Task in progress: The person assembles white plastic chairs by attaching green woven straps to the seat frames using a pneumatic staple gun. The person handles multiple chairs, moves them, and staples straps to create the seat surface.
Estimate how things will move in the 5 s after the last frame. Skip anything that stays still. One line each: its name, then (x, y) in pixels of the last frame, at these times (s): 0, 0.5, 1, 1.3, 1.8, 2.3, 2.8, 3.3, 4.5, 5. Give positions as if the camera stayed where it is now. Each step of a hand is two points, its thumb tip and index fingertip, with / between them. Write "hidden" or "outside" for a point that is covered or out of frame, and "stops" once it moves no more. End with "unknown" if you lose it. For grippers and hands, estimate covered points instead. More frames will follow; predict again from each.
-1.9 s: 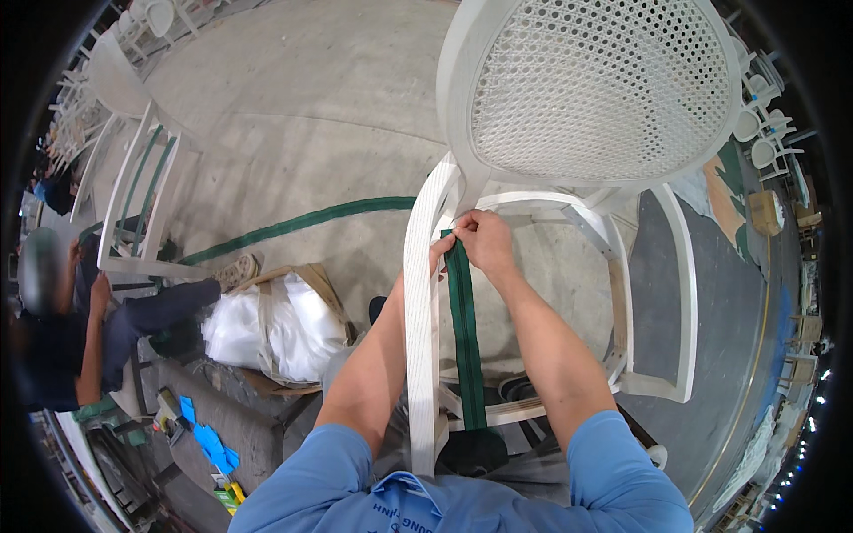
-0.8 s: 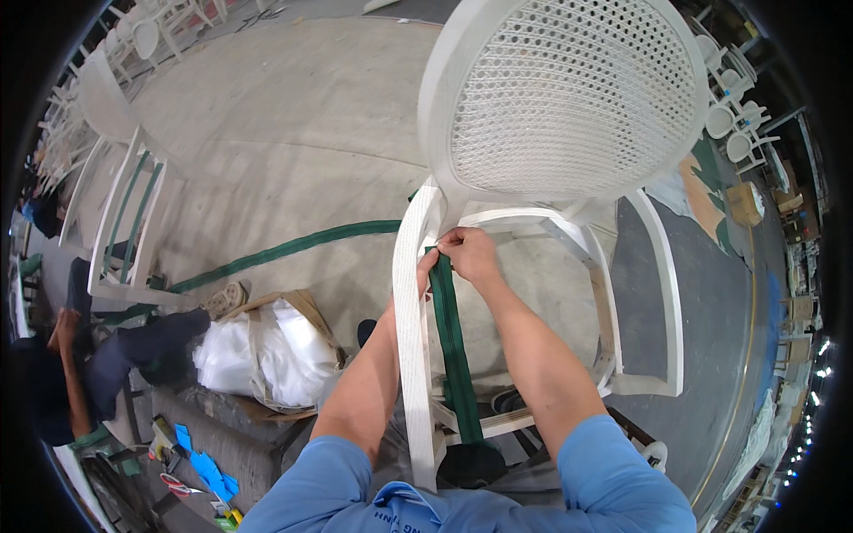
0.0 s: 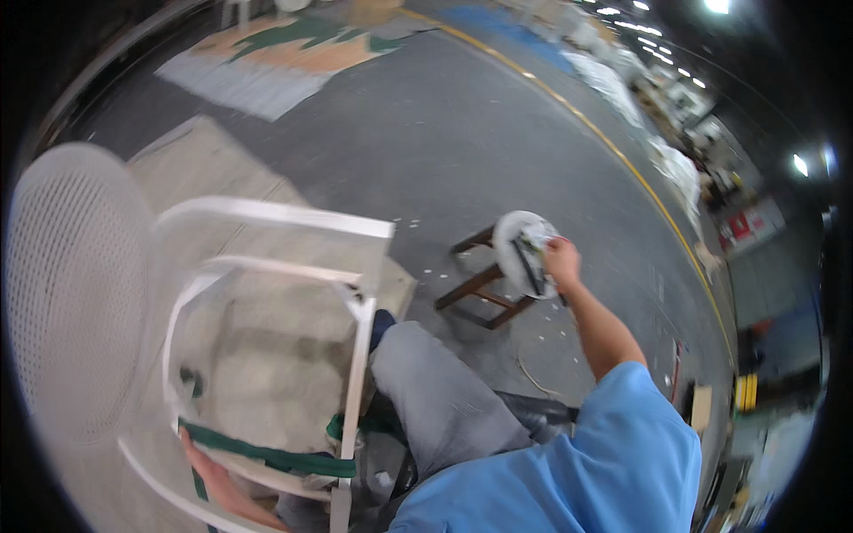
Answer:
white cane-back armchair: (180, 306) (174, 328) (170, 328) (172, 319) (169, 328) (166, 329) (166, 334) (171, 325) stops
green woven strap: (264, 456) (267, 447) (269, 435) (270, 429) (277, 442) (275, 442) (259, 436) (265, 431) stops
pneumatic staple gun: (536, 259) (541, 264) (475, 280) (214, 410) (199, 408) (201, 410) (189, 403) (192, 409) (193, 420) (197, 400)
left hand: (179, 425)/(188, 413) (181, 423)/(193, 419) (184, 416)/(198, 414) (189, 409)/(198, 408) (192, 416)/(199, 413) stops
right hand: (540, 249)/(543, 246) (539, 250)/(544, 234) (460, 258)/(459, 249) (198, 420)/(199, 407) (186, 428)/(188, 418) (189, 429)/(189, 413) (191, 428)/(188, 414) (189, 421)/(186, 405) (190, 429)/(192, 414) (195, 414)/(194, 398)

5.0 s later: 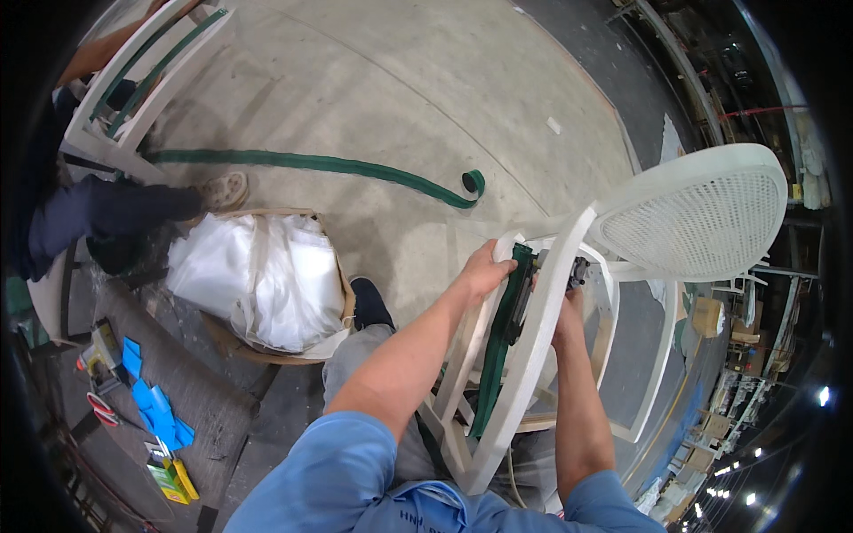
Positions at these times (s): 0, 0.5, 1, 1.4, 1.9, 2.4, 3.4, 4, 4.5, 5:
white cane-back armchair: (600, 260) (611, 265) (631, 270) (654, 305) (661, 328) (661, 308) (651, 277) stops
green woven strap: (497, 346) (493, 348) (491, 314) (502, 322) (514, 336) (493, 322) (524, 305) (517, 301) (493, 286) (510, 284)
pneumatic staple gun: (549, 286) (634, 436) outside (580, 493) (560, 495) stops
left hand: (515, 264)/(510, 247) (523, 245)/(506, 241) (526, 251)/(515, 249) (504, 317)/(490, 328) (503, 358)/(492, 355) (474, 349)/(471, 344) (498, 382)/(491, 369) (463, 420)/(453, 419) (458, 406)/(446, 409) (496, 362)/(503, 380)
right hand: (537, 280)/(543, 276) (628, 425)/(629, 419) (617, 527)/(612, 530) (591, 487)/(587, 486) (573, 505)/(576, 505) (615, 461)/(621, 455) (555, 398)/(547, 387) (486, 376)/(474, 377) (460, 372)/(461, 373) (472, 359)/(462, 361)

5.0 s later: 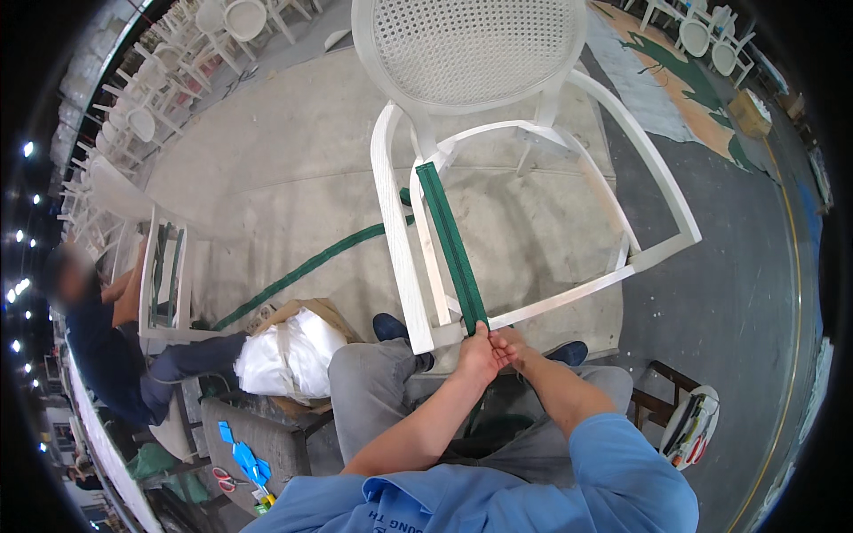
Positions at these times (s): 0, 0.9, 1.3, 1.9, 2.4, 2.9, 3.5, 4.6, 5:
green woven strap: (453, 249) (448, 247) (450, 252) (449, 277) (434, 292) (431, 288) (429, 287) (409, 263) (416, 260)
left hand: (477, 320)/(495, 333) (476, 321)/(492, 334) (477, 324)/(493, 334) (421, 301)/(427, 304) (470, 296)/(475, 303) (470, 297)/(477, 306) (470, 313)/(470, 325) (471, 295)/(471, 304) (472, 294)/(466, 299)
right hand: (483, 331)/(479, 339) (482, 308)/(477, 322) (474, 308)/(468, 320) (473, 330)/(473, 340) (483, 336)/(483, 342) (484, 339)/(486, 344) (472, 317)/(474, 323) (639, 341)/(633, 342) (691, 430)/(697, 431)

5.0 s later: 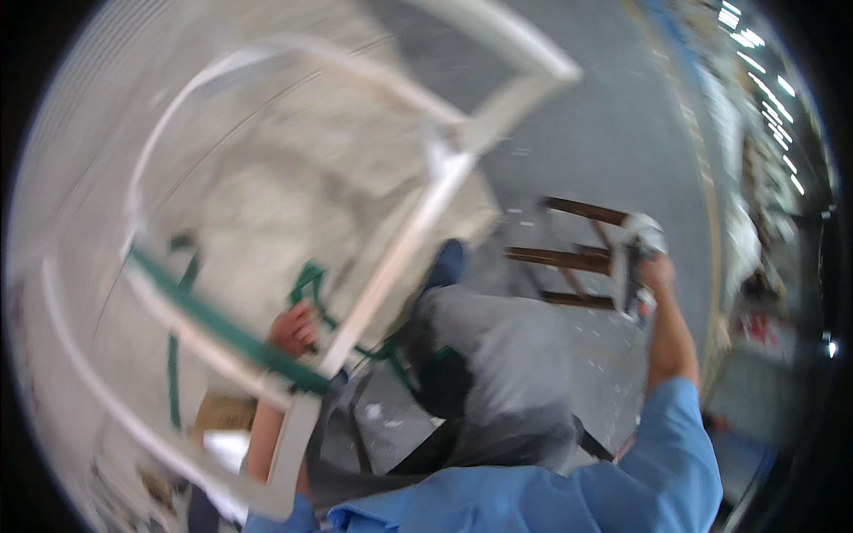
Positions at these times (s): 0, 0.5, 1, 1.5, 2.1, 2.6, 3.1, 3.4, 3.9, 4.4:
green woven strap: (224, 326) (252, 286) (271, 257) (273, 257) (275, 258) (275, 259) (265, 267) (243, 280) (226, 312) (228, 390)
pneumatic staple gun: (640, 266) (661, 300) (388, 404) (376, 389) (367, 394) (358, 403) (431, 400) (514, 411) (495, 435) (454, 426)
left hand: (301, 301)/(299, 314) (297, 293)/(306, 295) (308, 273)/(315, 274) (310, 277)/(316, 277) (309, 278)/(315, 275) (309, 279)/(315, 275) (307, 279)/(311, 273) (293, 320)/(297, 313) (354, 352)/(341, 340) (355, 429)/(365, 408)
right hand: (642, 260)/(649, 255) (676, 282)/(672, 290) (374, 432)/(361, 380) (365, 417)/(351, 366) (360, 416)/(339, 370) (352, 428)/(327, 382) (420, 434)/(413, 370) (494, 439)/(498, 373) (492, 461)/(485, 431) (452, 439)/(432, 420)

